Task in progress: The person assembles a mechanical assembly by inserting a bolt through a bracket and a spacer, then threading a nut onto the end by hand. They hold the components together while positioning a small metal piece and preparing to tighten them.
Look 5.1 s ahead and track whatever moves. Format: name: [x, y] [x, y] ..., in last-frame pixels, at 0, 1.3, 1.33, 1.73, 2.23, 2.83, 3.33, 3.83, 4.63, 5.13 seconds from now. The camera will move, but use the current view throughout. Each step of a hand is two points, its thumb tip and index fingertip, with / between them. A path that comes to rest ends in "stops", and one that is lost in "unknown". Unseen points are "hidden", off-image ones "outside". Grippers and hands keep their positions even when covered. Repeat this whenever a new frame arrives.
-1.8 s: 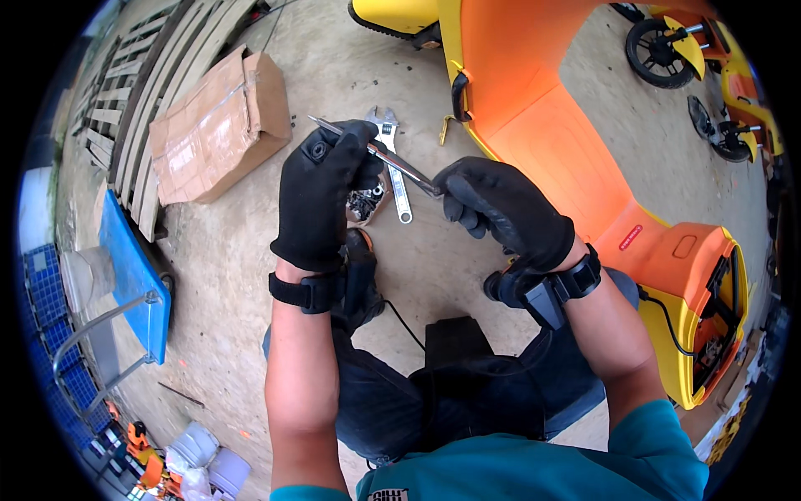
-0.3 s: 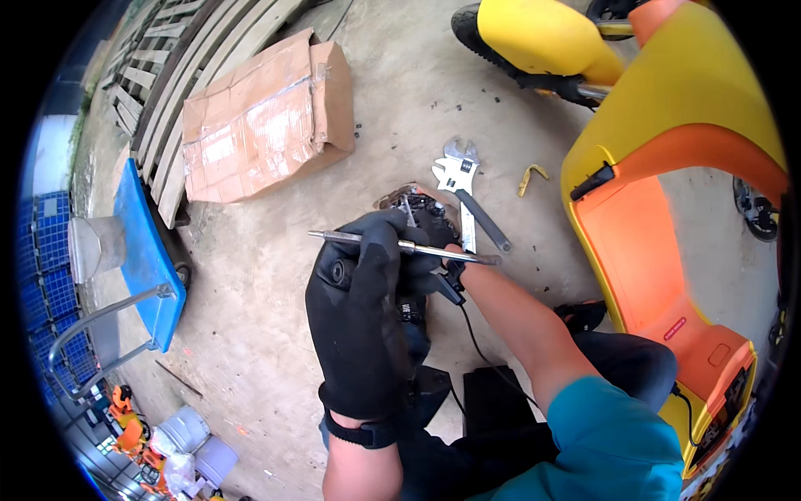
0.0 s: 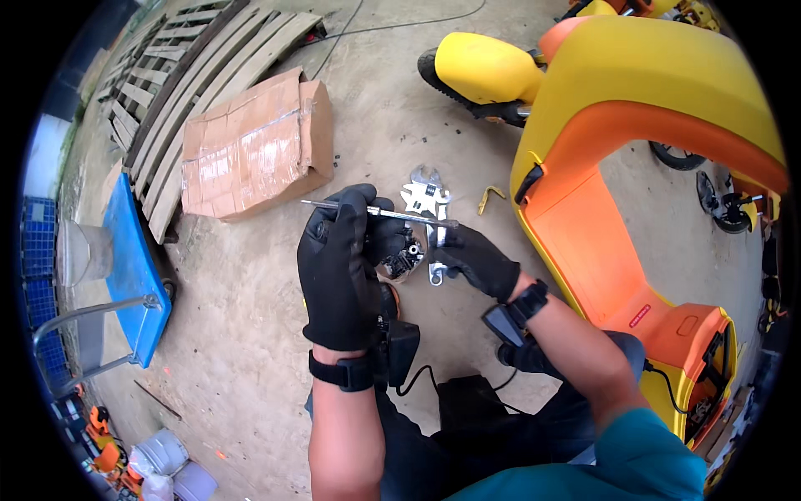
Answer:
long chrome screwdriver bit with socket extension: [378, 212] [530, 228] [531, 228] [533, 244] [535, 248] [536, 249] [534, 248] [533, 243] [538, 249] [537, 248]
small combination wrench: hidden [548, 301] [547, 300] [548, 288] [548, 290] [547, 289] [554, 290] [558, 292] [555, 297] [563, 291]
black cylindrical socket: [322, 230] [478, 222] [480, 221] hidden hidden hidden hidden hidden hidden hidden
left hand: [347, 202]/[366, 192] [518, 210]/[525, 200] [518, 210]/[525, 200] [514, 213]/[529, 211] [521, 214]/[534, 216] [524, 217]/[534, 218] [524, 221]/[530, 221] [522, 216]/[529, 219] [524, 222]/[531, 229] [520, 222]/[530, 225]
right hand: [434, 251]/[422, 232] [535, 315]/[523, 308] [535, 314]/[523, 307] [537, 304]/[534, 295] [542, 303]/[542, 289] [542, 299]/[540, 291] [546, 301]/[548, 288] [553, 299]/[564, 263] [556, 297]/[560, 264] [560, 297]/[564, 265]

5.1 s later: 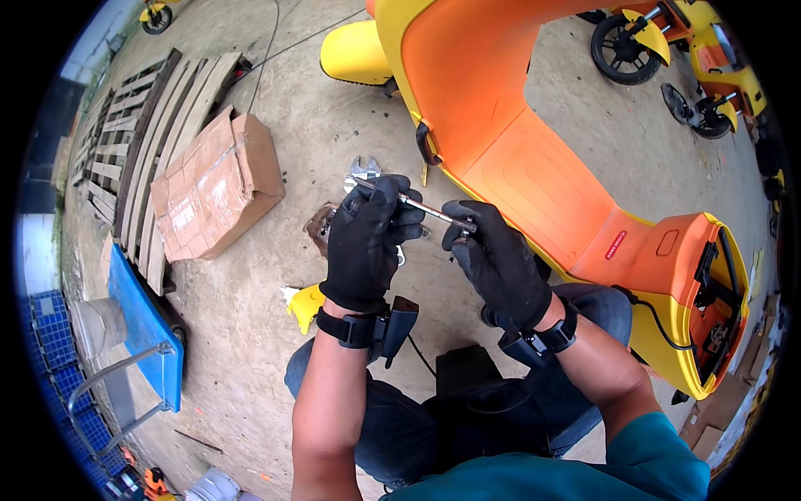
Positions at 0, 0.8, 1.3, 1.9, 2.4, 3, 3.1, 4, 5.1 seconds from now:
long chrome screwdriver bit with socket extension: [413, 203] [413, 206] [289, 217] [237, 241] [230, 244] [230, 247] [228, 248] [228, 251] [227, 265]
small combination wrench: [461, 238] [460, 247] [456, 254] hidden hidden hidden hidden hidden hidden
left hand: [381, 184]/[402, 183] [380, 182]/[402, 189] [254, 211]/[274, 199] [212, 240]/[230, 226] [206, 251]/[217, 234] [205, 253]/[217, 234] [206, 254]/[217, 235] [207, 253]/[218, 239] [221, 259]/[217, 252]
right hand: [459, 244]/[452, 211] [455, 248]/[449, 217] [441, 240]/[440, 243] [363, 234]/[372, 235] [357, 233]/[365, 232] [358, 250]/[363, 249] [357, 251]/[362, 250] [351, 258]/[351, 255] [356, 251]/[359, 242]

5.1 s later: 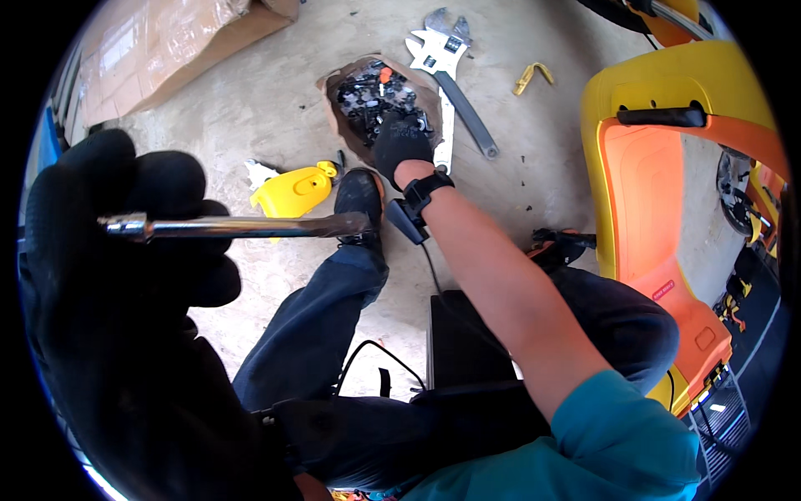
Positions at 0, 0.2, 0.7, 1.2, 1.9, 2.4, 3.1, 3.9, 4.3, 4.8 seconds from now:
long chrome screwdriver bit with socket extension: [144, 228] [152, 233] [176, 230] [178, 226] [467, 276] [660, 338] [680, 269] [662, 242] [672, 251] [687, 249]
small combination wrench: hidden hidden hidden hidden [577, 123] [702, 319] [724, 298] [714, 332] [712, 323] [719, 303]
bent metal bracket with hole: hidden hidden hidden hidden [500, 120] [690, 306] [698, 285] [687, 336] [688, 317] [698, 289]
black cylindrical socket: hidden hidden hidden [60, 343] [315, 241] [655, 313] [672, 248] hidden hidden hidden
left hand: [117, 233]/[115, 174] [130, 246]/[120, 184] [98, 233]/[139, 157] [142, 292]/[143, 147] [470, 214]/[456, 160] [678, 336]/[678, 304] [707, 250]/[695, 218] [682, 219]/[669, 205] [693, 243]/[680, 211] [700, 260]/[694, 210]
right hand: [381, 135]/[389, 123] [377, 144]/[386, 135] [364, 155]/[375, 143] [389, 117]/[395, 104] [525, 139]/[516, 135] [681, 320]/[678, 294] [711, 296]/[706, 273] [708, 336]/[699, 309] [708, 319]/[702, 293] [709, 297]/[710, 276]

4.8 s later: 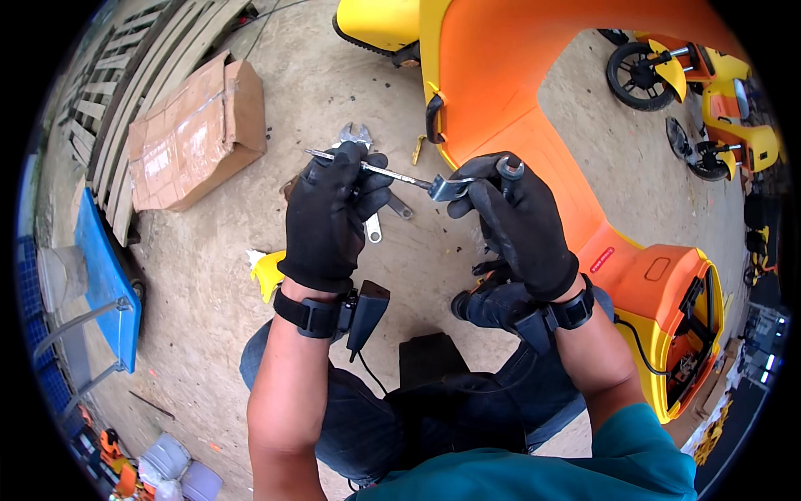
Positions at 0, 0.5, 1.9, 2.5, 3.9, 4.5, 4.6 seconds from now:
long chrome screwdriver bit with socket extension: [369, 168] [392, 183] [423, 205] [368, 169] [401, 182] [415, 189] [414, 189]
small combination wrench: [508, 188] [494, 191] [503, 190] [469, 205] [452, 220] hidden hidden
bent metal bracket with hole: [449, 188] [455, 216] [456, 193] [361, 132] [405, 146] [415, 146] [414, 146]
left hand: [368, 165]/[369, 151] [366, 160]/[387, 165] [441, 208]/[445, 194] [343, 153]/[362, 144] [376, 158]/[402, 158] [390, 157]/[420, 170] [390, 158]/[420, 171]
right hand: [476, 187]/[461, 174] [473, 192]/[454, 192] [476, 176]/[462, 165] [454, 198]/[435, 190] [444, 228]/[432, 179] [450, 239]/[432, 197] [451, 239]/[432, 199]

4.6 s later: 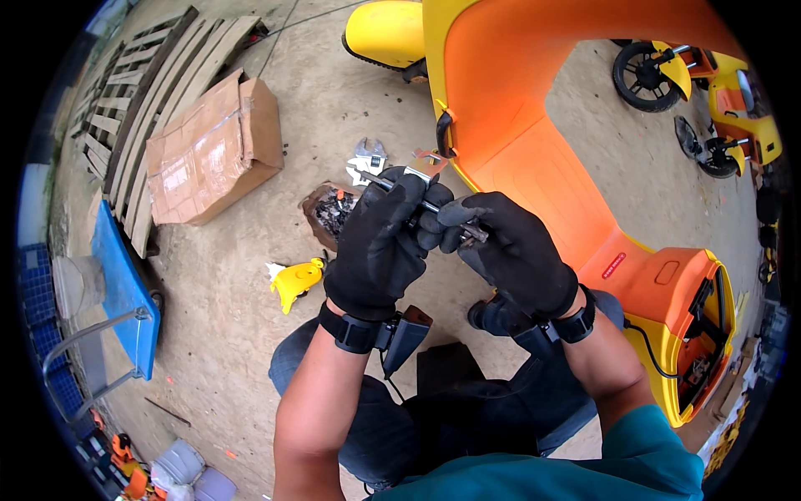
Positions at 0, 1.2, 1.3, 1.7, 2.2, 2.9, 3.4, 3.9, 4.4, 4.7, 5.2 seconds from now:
long chrome screwdriver bit with socket extension: [425, 205] [451, 184] [458, 174] [461, 170] [446, 198] [470, 214] [470, 220] [469, 201] [468, 210] [463, 234] [459, 222]
small combination wrench: hidden [508, 239] [518, 226] [516, 222] [500, 268] [502, 281] [499, 285] [514, 291] [507, 296] [510, 318] [521, 312]
bent metal bracket with hole: [424, 165] [358, 148] [351, 152] [317, 165] [434, 240] [466, 224] [467, 235] [473, 249] [477, 264] [488, 251] [506, 247]
black cylindrical socket: hidden hidden hidden hidden [356, 269] [363, 257] [365, 283] hidden hidden hidden hidden
left hand: [401, 177]/[430, 189] [337, 167]/[357, 153] [337, 166]/[354, 154] [306, 189]/[321, 173] [400, 257]/[415, 253] [431, 235]/[425, 161] [445, 250]/[437, 191] [442, 267]/[455, 228] [440, 282]/[453, 206] [444, 265]/[452, 193] [454, 258]/[460, 198]
right hand: [461, 252]/[442, 215] [538, 207]/[501, 180] [550, 196]/[508, 172] [540, 191]/[500, 170] [489, 232]/[472, 200] [480, 245]/[461, 210] [486, 242]/[467, 206] [550, 232]/[499, 190] [527, 234]/[497, 201] [547, 255]/[502, 216] [534, 247]/[496, 177]

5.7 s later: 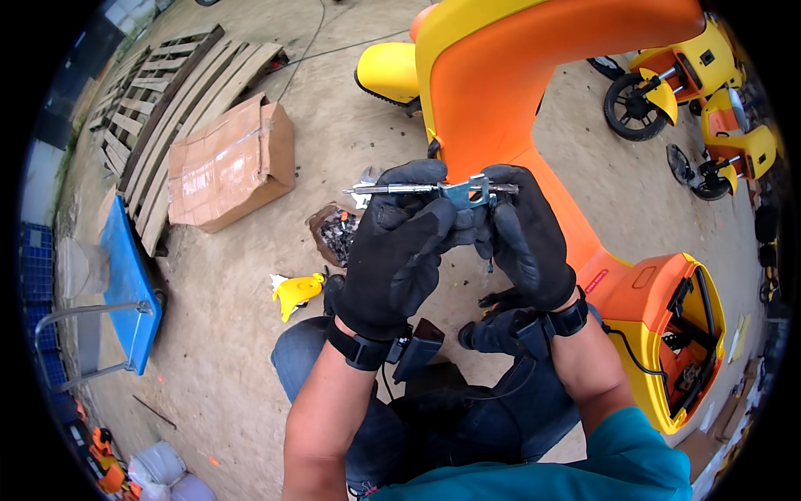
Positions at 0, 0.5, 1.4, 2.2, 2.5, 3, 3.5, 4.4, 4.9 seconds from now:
long chrome screwdriver bit with socket extension: [433, 188] [427, 188] [424, 203] [431, 194] [436, 192] [465, 170] [458, 176] [453, 176] [444, 185]
bent metal bracket with hole: [467, 193] [457, 187] [456, 195] [469, 195] [472, 190] [498, 172] [493, 178] [484, 176] [475, 182]
black cylindrical socket: hidden hidden hidden [396, 213] [406, 219] [421, 211] [406, 197] hidden hidden
left hand: [438, 202]/[437, 161] [430, 204]/[432, 168] [428, 214]/[442, 186] [438, 195]/[461, 183] [449, 202]/[459, 180] [437, 217]/[446, 179] [431, 201]/[443, 193] [381, 205]/[388, 207] [379, 214]/[385, 211]
right hand: [497, 202]/[478, 178] [493, 195]/[470, 172] [469, 221]/[458, 181] [486, 191]/[469, 192] [493, 183]/[472, 191] [521, 167]/[499, 175] [515, 169]/[493, 180] [504, 169]/[485, 178] [492, 174]/[478, 187]

